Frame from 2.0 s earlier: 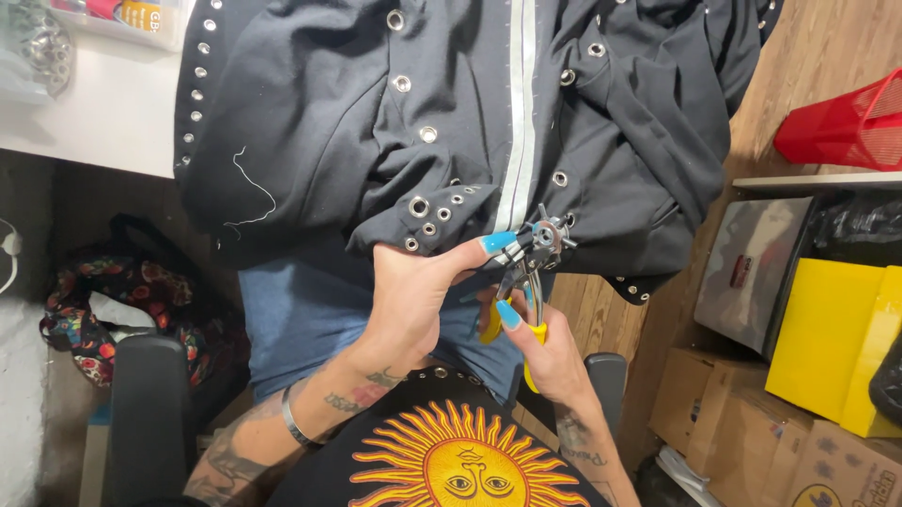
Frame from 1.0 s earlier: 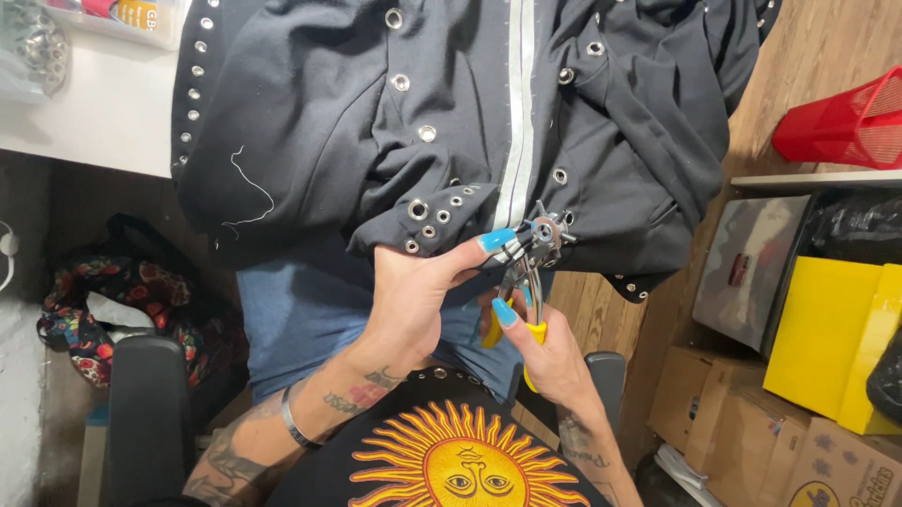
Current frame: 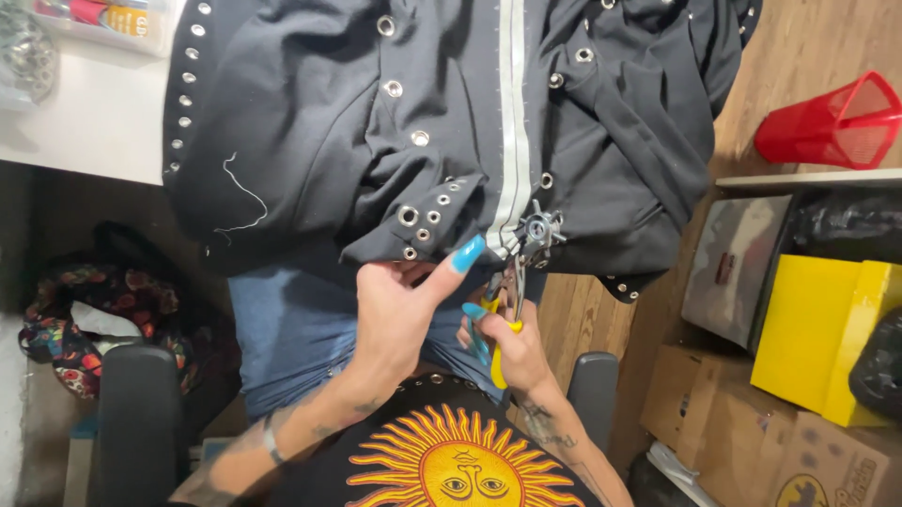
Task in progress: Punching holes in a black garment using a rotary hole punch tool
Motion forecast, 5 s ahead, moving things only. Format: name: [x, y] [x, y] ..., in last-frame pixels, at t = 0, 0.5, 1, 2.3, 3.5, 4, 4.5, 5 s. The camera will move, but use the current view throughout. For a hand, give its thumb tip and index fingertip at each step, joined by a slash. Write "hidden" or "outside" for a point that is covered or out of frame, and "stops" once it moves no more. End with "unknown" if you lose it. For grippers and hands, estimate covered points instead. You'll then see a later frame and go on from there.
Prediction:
yellow-handled rotary hole punch: [514, 280] [517, 273] [529, 283] [534, 298] [524, 287] [521, 290] [521, 285] [523, 279]
black garment with metal eyelets: [455, 134] [462, 129] [462, 129] [473, 126] [466, 133] stops
left hand: [478, 256]/[452, 227] [532, 308]/[497, 312] [537, 317]/[489, 331] [535, 219]/[487, 242] [518, 216]/[472, 178] [492, 216]/[479, 225] [510, 221]/[468, 190] [514, 233]/[502, 218]
right hand: [469, 310]/[464, 319] [467, 319]/[462, 326] [469, 330]/[470, 338] [509, 340]/[502, 338] [505, 327]/[481, 322] [504, 332]/[479, 340] [503, 326]/[479, 331] [507, 319]/[482, 319]

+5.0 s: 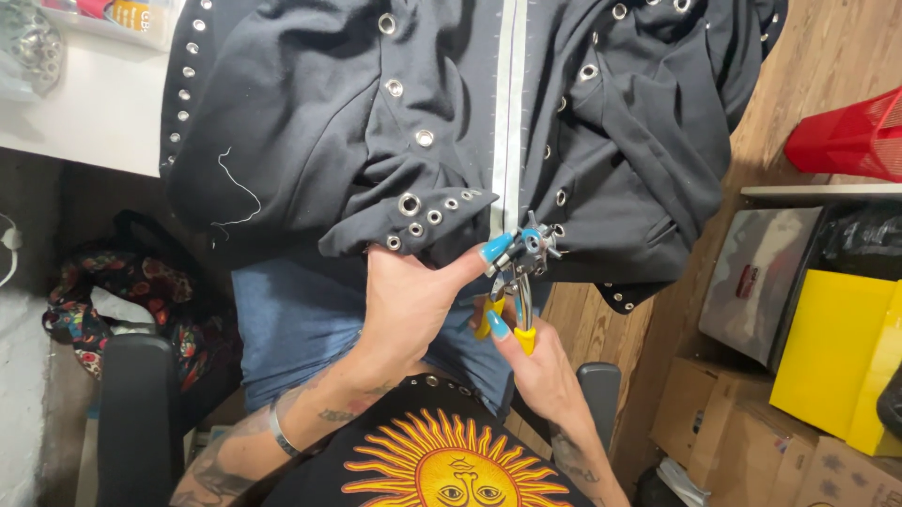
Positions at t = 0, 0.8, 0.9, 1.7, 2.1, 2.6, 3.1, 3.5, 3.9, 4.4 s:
left hand: [500, 237]/[488, 221] [490, 245]/[475, 219] [492, 241]/[474, 218] [494, 243]/[482, 221] [492, 251]/[484, 228] [491, 229]/[471, 202] [496, 228]/[474, 197] [495, 229]/[470, 195] [489, 231]/[469, 207] [491, 235]/[463, 209]
right hand: [496, 325]/[473, 324] [494, 326]/[478, 323] [494, 327]/[498, 343] [493, 328]/[499, 352] [461, 338]/[472, 344] [468, 336]/[471, 338] [479, 330]/[464, 316] [487, 331]/[470, 307] [486, 330]/[467, 307] [488, 319]/[478, 292]

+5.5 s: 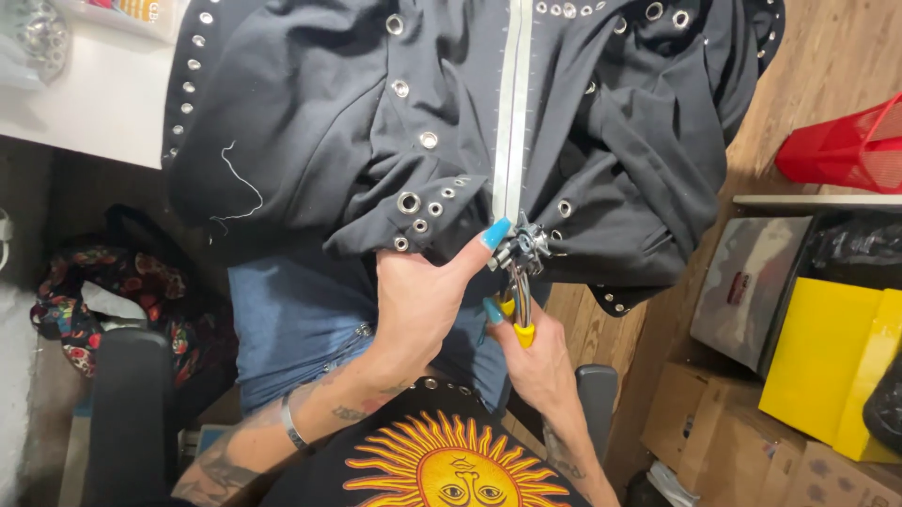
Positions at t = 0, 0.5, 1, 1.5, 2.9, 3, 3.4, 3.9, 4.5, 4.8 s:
left hand: [496, 224]/[469, 191] [501, 235]/[470, 202] [489, 238]/[470, 217] [485, 231]/[463, 200] [500, 235]/[476, 197] [500, 233]/[474, 195] [499, 218]/[461, 188] [484, 218]/[460, 193] [471, 217]/[469, 201] [471, 217]/[459, 201]
right hand: [493, 317]/[500, 329] [493, 318]/[506, 329] [486, 318]/[478, 324] [501, 320]/[480, 307] [470, 317]/[486, 330] [472, 314]/[487, 326] [473, 327]/[489, 323] [476, 318]/[475, 315] [473, 355]/[465, 302] [485, 335]/[476, 316]

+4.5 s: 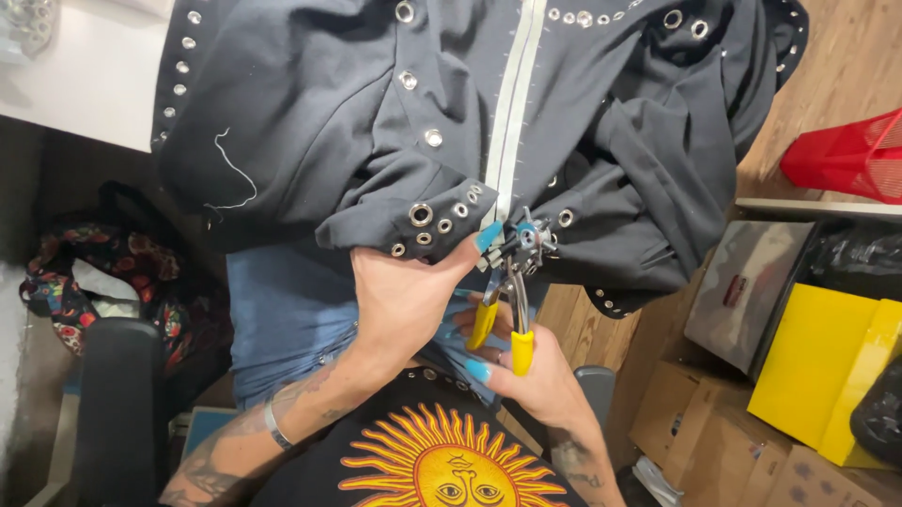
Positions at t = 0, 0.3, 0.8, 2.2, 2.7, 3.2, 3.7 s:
black garment with metal eyelets: [469, 138] [461, 138] [457, 134] [458, 135] [459, 139] [451, 144] [474, 125]
left hand: [476, 227]/[475, 210] [476, 227]/[464, 210] [464, 229]/[460, 221] [460, 228]/[447, 250] [466, 227]/[462, 220] [469, 235]/[439, 246] [494, 232]/[485, 201]
right hand: [472, 367]/[465, 308] [484, 344]/[475, 322] [489, 322]/[496, 324] [487, 319]/[488, 321] [481, 321]/[474, 313] [484, 326]/[470, 316] [478, 320]/[460, 324]

